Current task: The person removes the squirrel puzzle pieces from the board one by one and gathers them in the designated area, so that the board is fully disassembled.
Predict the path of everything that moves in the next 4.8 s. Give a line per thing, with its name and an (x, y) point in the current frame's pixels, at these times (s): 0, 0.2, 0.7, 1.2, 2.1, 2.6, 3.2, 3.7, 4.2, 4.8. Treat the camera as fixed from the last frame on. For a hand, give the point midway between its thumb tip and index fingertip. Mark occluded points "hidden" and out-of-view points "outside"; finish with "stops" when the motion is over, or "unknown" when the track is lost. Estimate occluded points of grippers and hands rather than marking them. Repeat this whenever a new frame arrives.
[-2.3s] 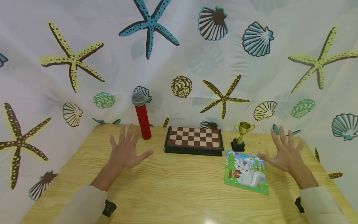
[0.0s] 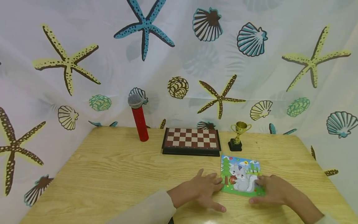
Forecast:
squirrel puzzle board: (242, 176) (239, 178) (223, 181) (205, 181) (183, 180) stops
puzzle piece with small trees and sky: (253, 167) (251, 169) (235, 171) (218, 170) (197, 169) (197, 168) (197, 168) (197, 168) (197, 168) (199, 165)
blue puzzle piece with squirrel ears: (241, 164) (239, 165) (222, 168) (206, 168) (185, 166) stops
puzzle piece with large green treetop: (227, 164) (225, 165) (209, 168) (192, 167) (172, 167) stops
puzzle piece with squirrel tail: (253, 178) (251, 180) (235, 182) (218, 181) (195, 180) stops
puzzle piece with squirrel face: (241, 175) (238, 177) (222, 179) (204, 179) (182, 178) hidden hidden hidden hidden hidden
left hand: (212, 187) (209, 190) (193, 195) (176, 194) (159, 190) (175, 178) (180, 179) (181, 179) unknown
right hand: (236, 182) (233, 184) (220, 188) (205, 188) (187, 179) (190, 160) (187, 159) (187, 158) (186, 157) (190, 155)

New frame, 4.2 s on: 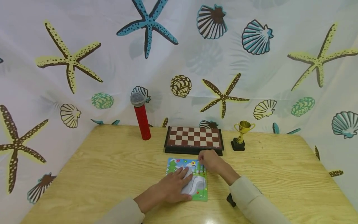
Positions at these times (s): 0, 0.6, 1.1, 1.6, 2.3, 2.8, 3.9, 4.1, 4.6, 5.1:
puzzle piece with small trees and sky: (200, 167) (202, 165) (220, 162) (239, 166) (248, 167) (250, 168) stops
right hand: (188, 156) (192, 154) (209, 151) (226, 156) (232, 157) (235, 158) (195, 157) (187, 157) (180, 160) (179, 158)

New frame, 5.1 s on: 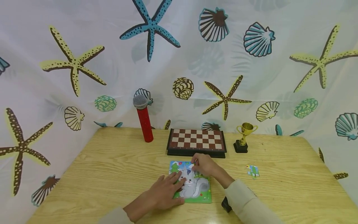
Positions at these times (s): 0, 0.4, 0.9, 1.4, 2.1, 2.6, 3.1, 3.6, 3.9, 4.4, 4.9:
blue puzzle piece with squirrel ears: (190, 167) (189, 166) (193, 166) (214, 162) (234, 166) (237, 169) stops
right hand: (182, 160) (182, 158) (187, 156) (205, 153) (223, 157) (225, 159) (219, 158) (198, 156) (187, 156) (176, 161) (173, 160)

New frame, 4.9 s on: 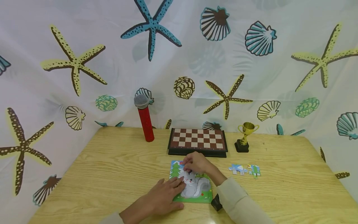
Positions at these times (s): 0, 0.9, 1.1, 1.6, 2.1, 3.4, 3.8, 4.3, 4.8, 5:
puzzle piece with large green treetop: (177, 167) (178, 167) (179, 166) (195, 163) (212, 163) (223, 168) stops
right hand: (174, 159) (174, 157) (176, 156) (189, 153) (205, 153) (212, 157) (209, 159) (198, 166) (195, 169) (194, 168)

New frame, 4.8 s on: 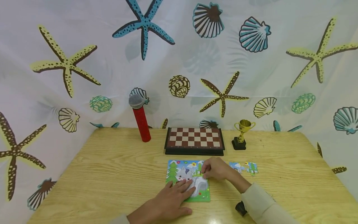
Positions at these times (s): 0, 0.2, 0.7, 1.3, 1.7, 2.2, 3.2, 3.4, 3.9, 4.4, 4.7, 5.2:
puzzle piece with squirrel tail: (201, 180) (200, 180) (200, 179) (221, 176) (236, 177) (250, 181) (257, 183) stops
right hand: (192, 168) (191, 168) (191, 167) (211, 163) (225, 164) (236, 168) (238, 167) (232, 165) (206, 161) (188, 163) (181, 166) (179, 165)

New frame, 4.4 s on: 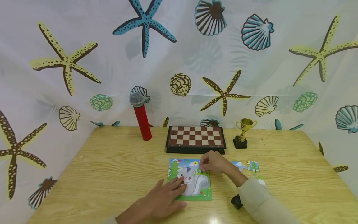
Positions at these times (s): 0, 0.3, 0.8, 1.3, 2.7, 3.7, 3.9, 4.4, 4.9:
puzzle piece with squirrel face: (189, 178) (189, 178) (188, 178) (187, 177) (234, 179) (240, 182) stops
right hand: (189, 162) (182, 165) (180, 164) (180, 162) (220, 162) (223, 163) (218, 161) (202, 158) (181, 165)

